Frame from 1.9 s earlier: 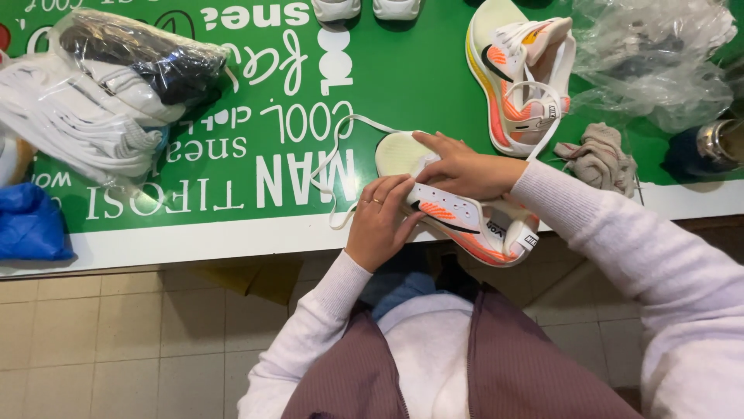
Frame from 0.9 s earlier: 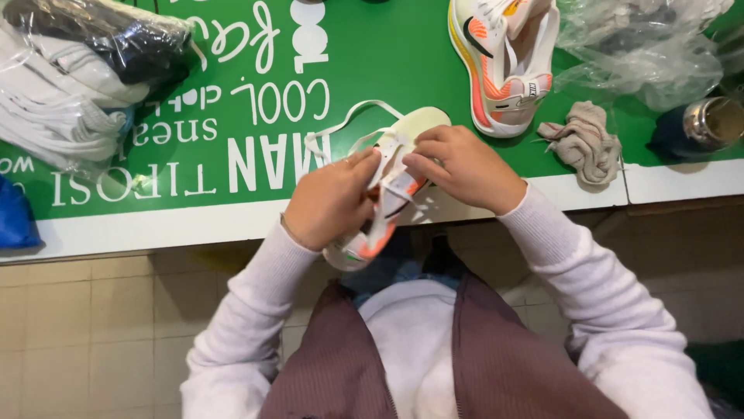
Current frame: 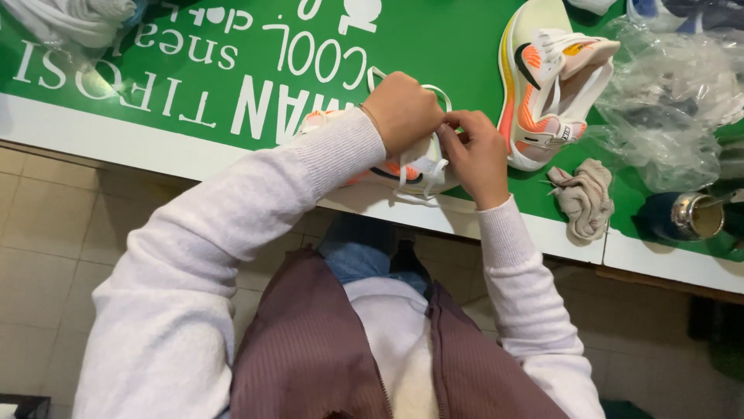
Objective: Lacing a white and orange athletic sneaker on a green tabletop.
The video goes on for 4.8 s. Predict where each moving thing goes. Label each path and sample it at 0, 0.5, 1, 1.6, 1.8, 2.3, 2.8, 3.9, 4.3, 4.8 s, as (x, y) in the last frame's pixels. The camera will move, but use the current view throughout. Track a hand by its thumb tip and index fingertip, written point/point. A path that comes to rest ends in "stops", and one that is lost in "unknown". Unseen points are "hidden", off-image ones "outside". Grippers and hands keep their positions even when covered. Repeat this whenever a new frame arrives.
white and orange sneaker: (395, 161) (400, 161) (401, 156) (394, 143) (396, 143) (406, 141) (416, 155) stops
white shoelace: (421, 163) (425, 164) (426, 160) (427, 150) (431, 148) (411, 142) (446, 113) (445, 104) (446, 106) (445, 89)
left hand: (424, 117)/(413, 122) (423, 114)/(416, 119) (420, 117)/(411, 119) (421, 96)/(431, 64) (425, 94)/(426, 85) (421, 88)/(417, 89) (430, 104)/(426, 103) (440, 107)/(433, 105) (441, 108)/(434, 105) (444, 107)/(436, 98)
right hand: (444, 128)/(444, 121) (445, 127)/(445, 122) (445, 131)/(448, 127) (443, 110)/(449, 111) (445, 110)/(449, 108) (426, 138)/(440, 109) (449, 127)/(461, 137) (454, 114)/(464, 109) (449, 114)/(459, 115) (461, 102)/(459, 107)

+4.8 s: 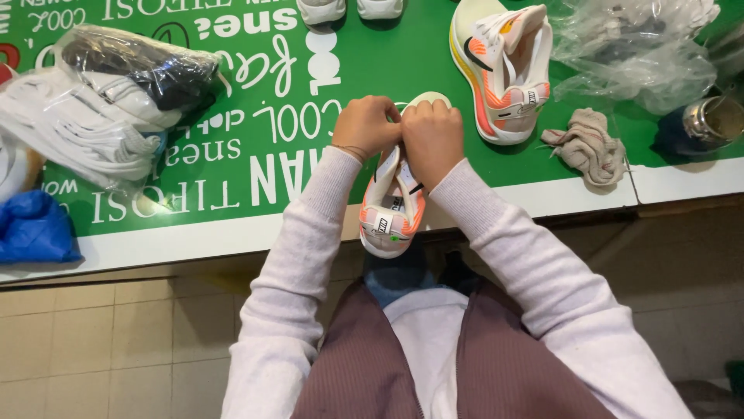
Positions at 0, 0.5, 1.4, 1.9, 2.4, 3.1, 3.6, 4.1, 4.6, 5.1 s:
white and orange sneaker: (396, 180) (399, 185) (399, 188) (394, 194) (396, 193) (415, 184) (417, 220) (423, 226) (420, 205) (404, 190)
white shoelace: (400, 116) (395, 115) (394, 118) (379, 122) (340, 133) (389, 113) (406, 102) (437, 145) (446, 154) (386, 182)
left hand: (405, 131)/(397, 127) (409, 128)/(400, 122) (399, 127)/(394, 120) (392, 127)/(390, 117) (396, 134)/(389, 106) (397, 127)/(390, 106) (425, 132)/(412, 142) (425, 144)/(416, 154) (434, 148)/(450, 156) (323, 170)/(362, 176)
right hand: (415, 121)/(415, 125) (410, 127)/(414, 127) (407, 119)/(409, 123) (402, 122)/(405, 122) (406, 142)/(409, 140) (417, 141)/(422, 140) (410, 197)/(417, 191) (453, 275)/(462, 276) (469, 141)/(465, 142) (463, 250)/(466, 246)

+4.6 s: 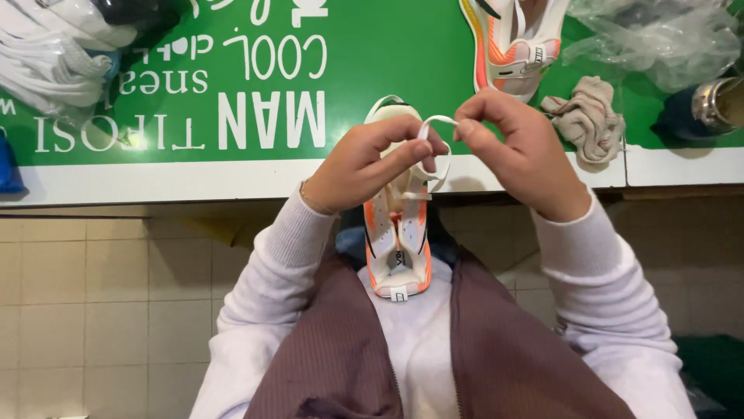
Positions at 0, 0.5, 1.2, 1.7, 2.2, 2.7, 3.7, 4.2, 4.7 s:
white and orange sneaker: (398, 209) (380, 192) stops
white shoelace: (435, 145) (360, 179) (500, 224) (513, 240) (503, 217) (502, 216) (435, 249) (400, 185) (446, 210)
left hand: (421, 142)/(438, 150) (283, 163)/(333, 167) (339, 227)/(364, 234) (462, 289)/(487, 284) (466, 266)/(476, 262) (458, 246)/(471, 228) (408, 227)/(438, 238) (450, 261)/(455, 253) (361, 120)/(346, 169)
right hand: (463, 131)/(458, 131) (440, 233)/(445, 227) (716, 266)/(703, 286) (592, 279)/(545, 244) (556, 228)/(505, 207) (555, 218)/(509, 211) (581, 177)/(558, 132) (474, 244)/(449, 224) (608, 253)/(587, 235)

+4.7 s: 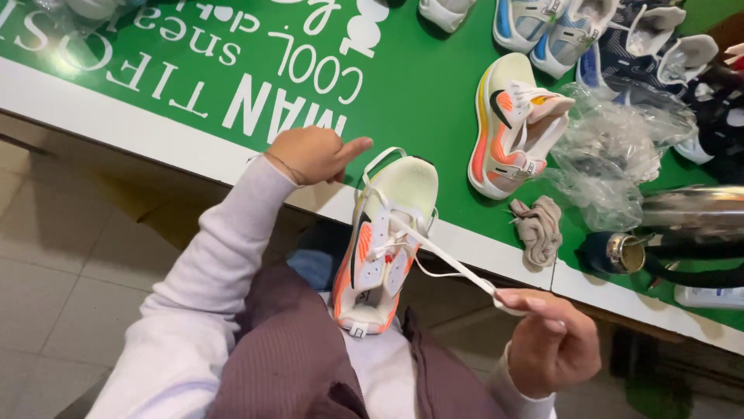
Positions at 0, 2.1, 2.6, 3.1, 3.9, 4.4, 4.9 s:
white shoelace: (436, 250) hidden hidden (423, 273) (394, 225) (389, 230) (385, 232)
left hand: (372, 147)/(334, 182) (440, 140)/(441, 162) (426, 195)/(421, 186) (401, 194)/(399, 192) (406, 175)/(409, 170) (408, 190)/(415, 186) (408, 192)/(414, 189)

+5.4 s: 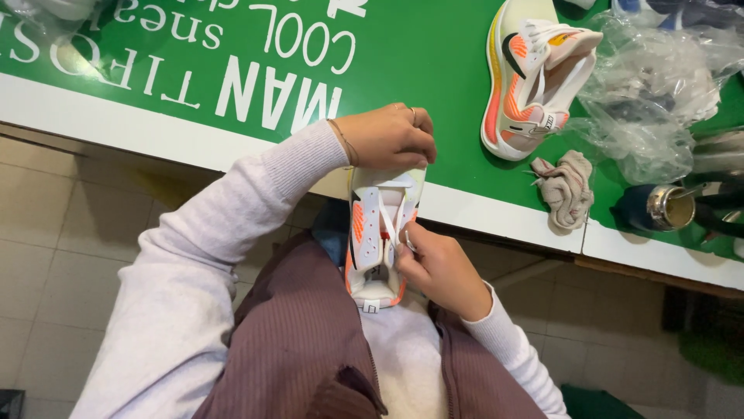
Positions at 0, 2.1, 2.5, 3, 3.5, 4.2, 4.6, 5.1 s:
white and orange sneaker: (381, 219) (428, 179) (417, 184) (404, 180) stops
white shoelace: (395, 212) hidden (438, 156) (416, 159) (413, 157) (420, 147) (421, 145) (411, 146)
left hand: (422, 168)/(429, 163) (412, 193)/(432, 139) (401, 174)/(401, 131) (384, 148)/(403, 131) (377, 150)/(396, 135) (390, 153)/(408, 136) (395, 156)/(412, 137) (407, 174)/(411, 140)

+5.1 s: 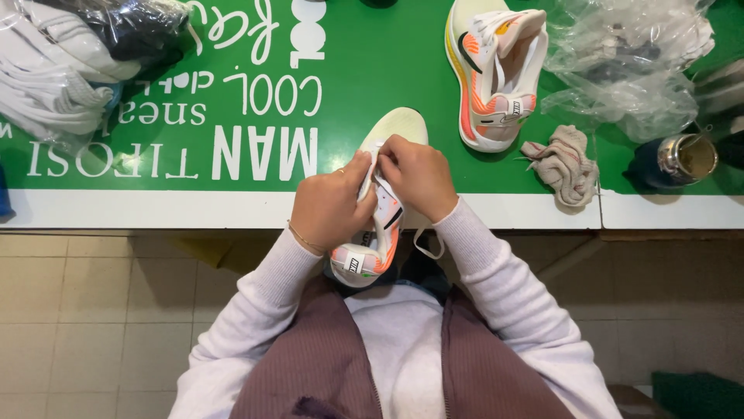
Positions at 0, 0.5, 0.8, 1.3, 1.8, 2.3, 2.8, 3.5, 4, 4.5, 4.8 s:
white shoelace: (378, 161) (377, 170) (379, 166) (391, 166) (399, 165) (379, 160) (377, 156) (371, 149) (374, 149) (380, 153) (381, 151)
left hand: (373, 189)/(370, 156) (370, 187)/(369, 159) (374, 192)/(368, 155) (387, 208)/(381, 171) (397, 211)/(391, 174) (374, 187)/(364, 163) (362, 159)/(358, 158) (355, 157)/(360, 152) (359, 157)/(361, 154) (383, 159)/(367, 161) (388, 165)/(372, 153)
right hand: (385, 160)/(389, 161) (382, 165)/(383, 164) (382, 165)/(383, 163) (393, 172)/(390, 171) (400, 174)/(397, 173) (386, 162)/(386, 160) (388, 162)/(392, 157) (380, 151)/(386, 154) stops

